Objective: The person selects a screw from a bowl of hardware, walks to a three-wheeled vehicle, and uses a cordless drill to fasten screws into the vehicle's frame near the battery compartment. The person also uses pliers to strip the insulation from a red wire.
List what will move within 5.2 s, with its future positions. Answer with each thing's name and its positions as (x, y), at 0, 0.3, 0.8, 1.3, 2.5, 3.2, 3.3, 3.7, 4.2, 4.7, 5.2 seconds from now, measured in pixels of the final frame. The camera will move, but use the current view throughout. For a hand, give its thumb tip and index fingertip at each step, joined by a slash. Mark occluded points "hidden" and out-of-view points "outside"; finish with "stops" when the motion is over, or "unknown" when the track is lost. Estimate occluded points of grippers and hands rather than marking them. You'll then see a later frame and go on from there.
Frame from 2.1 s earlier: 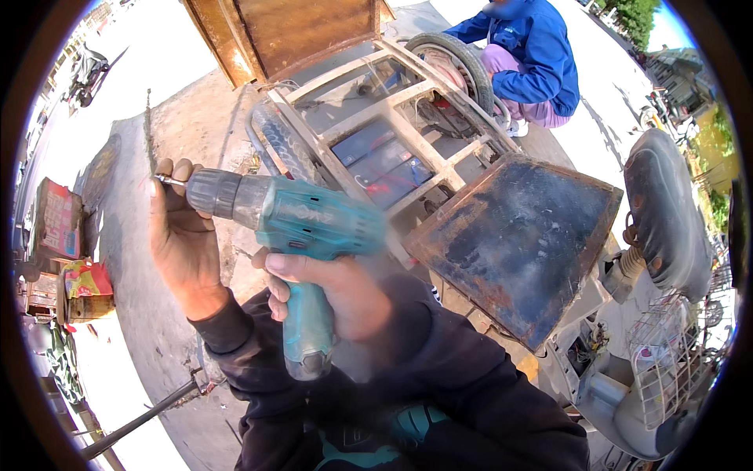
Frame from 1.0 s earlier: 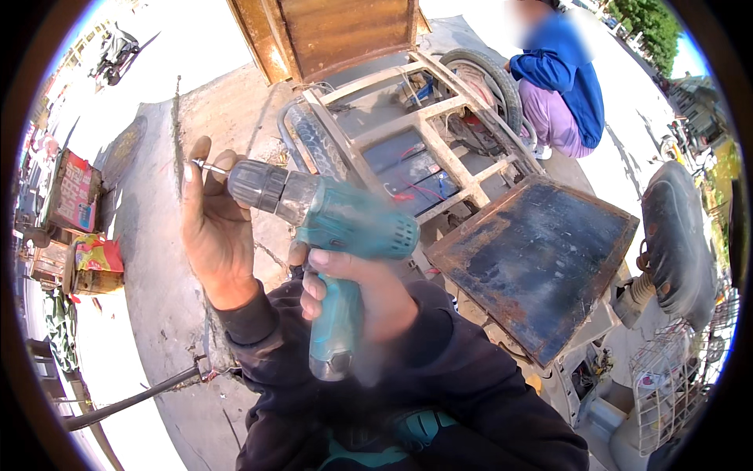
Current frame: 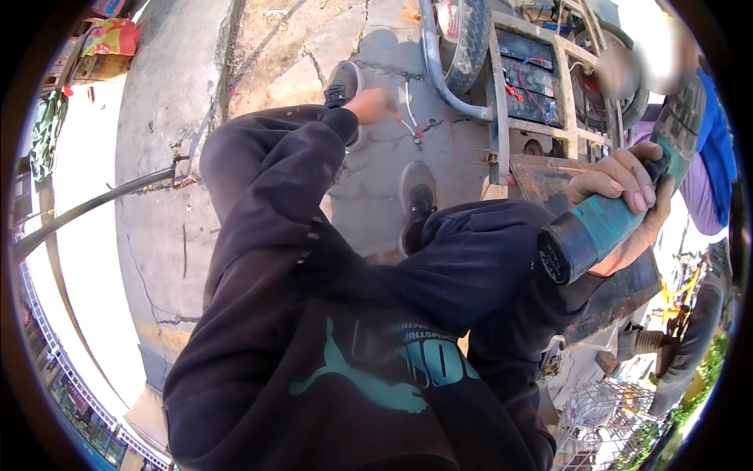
teal cordless drill: (641, 183) (643, 197) (650, 205) (660, 171) (645, 162) (646, 154) (644, 154) (641, 147) (646, 148) (629, 175) (534, 257)
white cable with red and black terminals: (409, 106) (409, 106) (409, 106) hidden hidden hidden hidden hidden outside (365, 196) (373, 230)
left hand: (389, 115)/(388, 111) (373, 169)/(374, 168) (398, 130)/(395, 127) (412, 135)/(408, 137) unknown
right hand: (668, 182)/(658, 146) (674, 201)/(666, 163) (677, 211)/(669, 176) (672, 209)/(669, 165) (635, 181)/(605, 144) (631, 177)/(597, 137) (630, 173)/(597, 135) (631, 171)/(606, 137) (638, 164)/(617, 131) (650, 169)/(630, 136) (513, 272)/(481, 248)

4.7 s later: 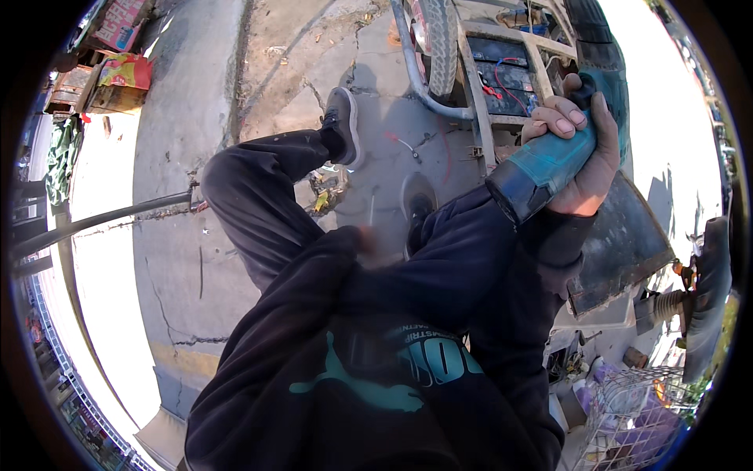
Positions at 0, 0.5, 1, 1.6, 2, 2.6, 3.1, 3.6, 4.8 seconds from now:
teal cordless drill: (582, 112) (506, 203) (568, 363) (494, 323) (437, 269) hidden hidden hidden (462, 299)
white cable with red and black terminals: (372, 210) (375, 230) (375, 230) hidden hidden hidden hidden hidden hidden
thin red wire: (448, 153) (448, 153) (448, 153) (448, 153) (448, 153) (448, 153) hidden hidden (509, 12)
left hand: (373, 242)/(368, 234) (338, 4)/outside (267, 101)/(272, 77) (365, 203)/(360, 200) (366, 215)/(365, 214) (388, 251)/(389, 256) (368, 227)/(364, 204) (448, 326)/(465, 302) (523, 200)/(545, 171)
right hand: (602, 100)/(569, 75) (488, 219)/(453, 200) (514, 391)/(519, 338) (475, 330)/(482, 319) (453, 270)/(451, 259) (448, 187)/(457, 188) (483, 191)/(490, 189) (483, 264)/(490, 257) (455, 379)/(451, 383)

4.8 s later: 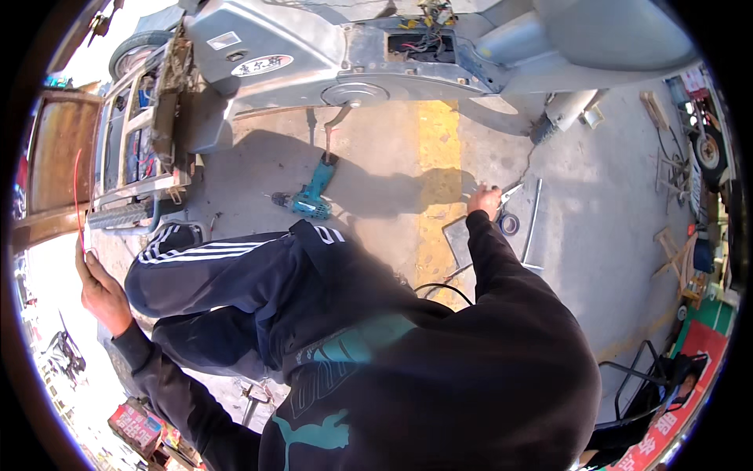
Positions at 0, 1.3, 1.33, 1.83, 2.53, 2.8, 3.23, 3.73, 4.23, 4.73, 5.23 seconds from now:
thin red wire: (78, 203) (125, 300) (129, 302) (120, 288) (126, 296) (131, 296) (139, 295) (142, 296) (144, 295) (137, 295) (164, 372)
large metal scissors: (504, 195) hidden hidden (90, 278) (102, 323) (106, 324) (112, 321) (116, 323) (113, 319) (121, 320) (115, 338)
left hand: (94, 249)/(87, 232) (80, 347)/(74, 331) (84, 345)/(78, 328) (103, 355)/(101, 337) (103, 351)/(102, 342) (103, 345)/(105, 339) (112, 342)/(106, 341) (117, 347)/(104, 343) (104, 346)/(102, 339) (109, 337)/(104, 339) (116, 362)/(123, 362)
right hand: (484, 184)/(495, 189) (461, 197)/(466, 188) (457, 197)/(462, 186) (116, 311)/(103, 281) (109, 323)/(93, 317) (114, 325)/(100, 324) (120, 319)/(105, 320) (123, 322)/(110, 322) (117, 312)/(103, 320) (128, 320)/(114, 318) (123, 323)/(107, 323)

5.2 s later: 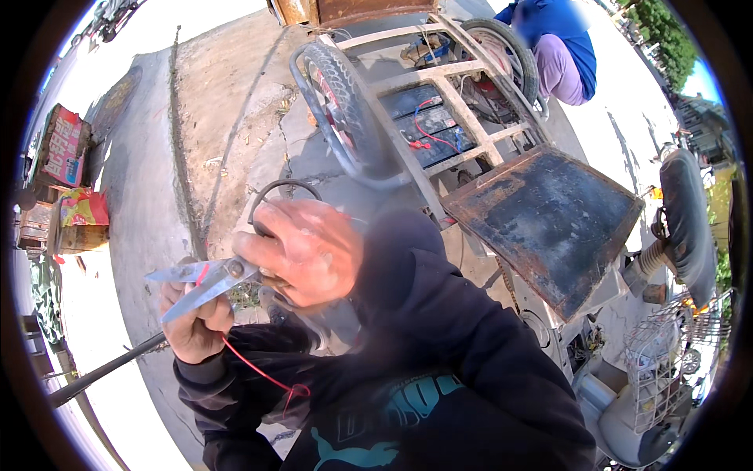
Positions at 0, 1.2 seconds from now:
thin red wire: (228, 344) (203, 217)
large metal scissors: (235, 270) (260, 238)
left hand: (187, 285)/(196, 292) (192, 233)/(213, 225)
right hand: (273, 273)/(251, 244) (273, 264)/(241, 215)

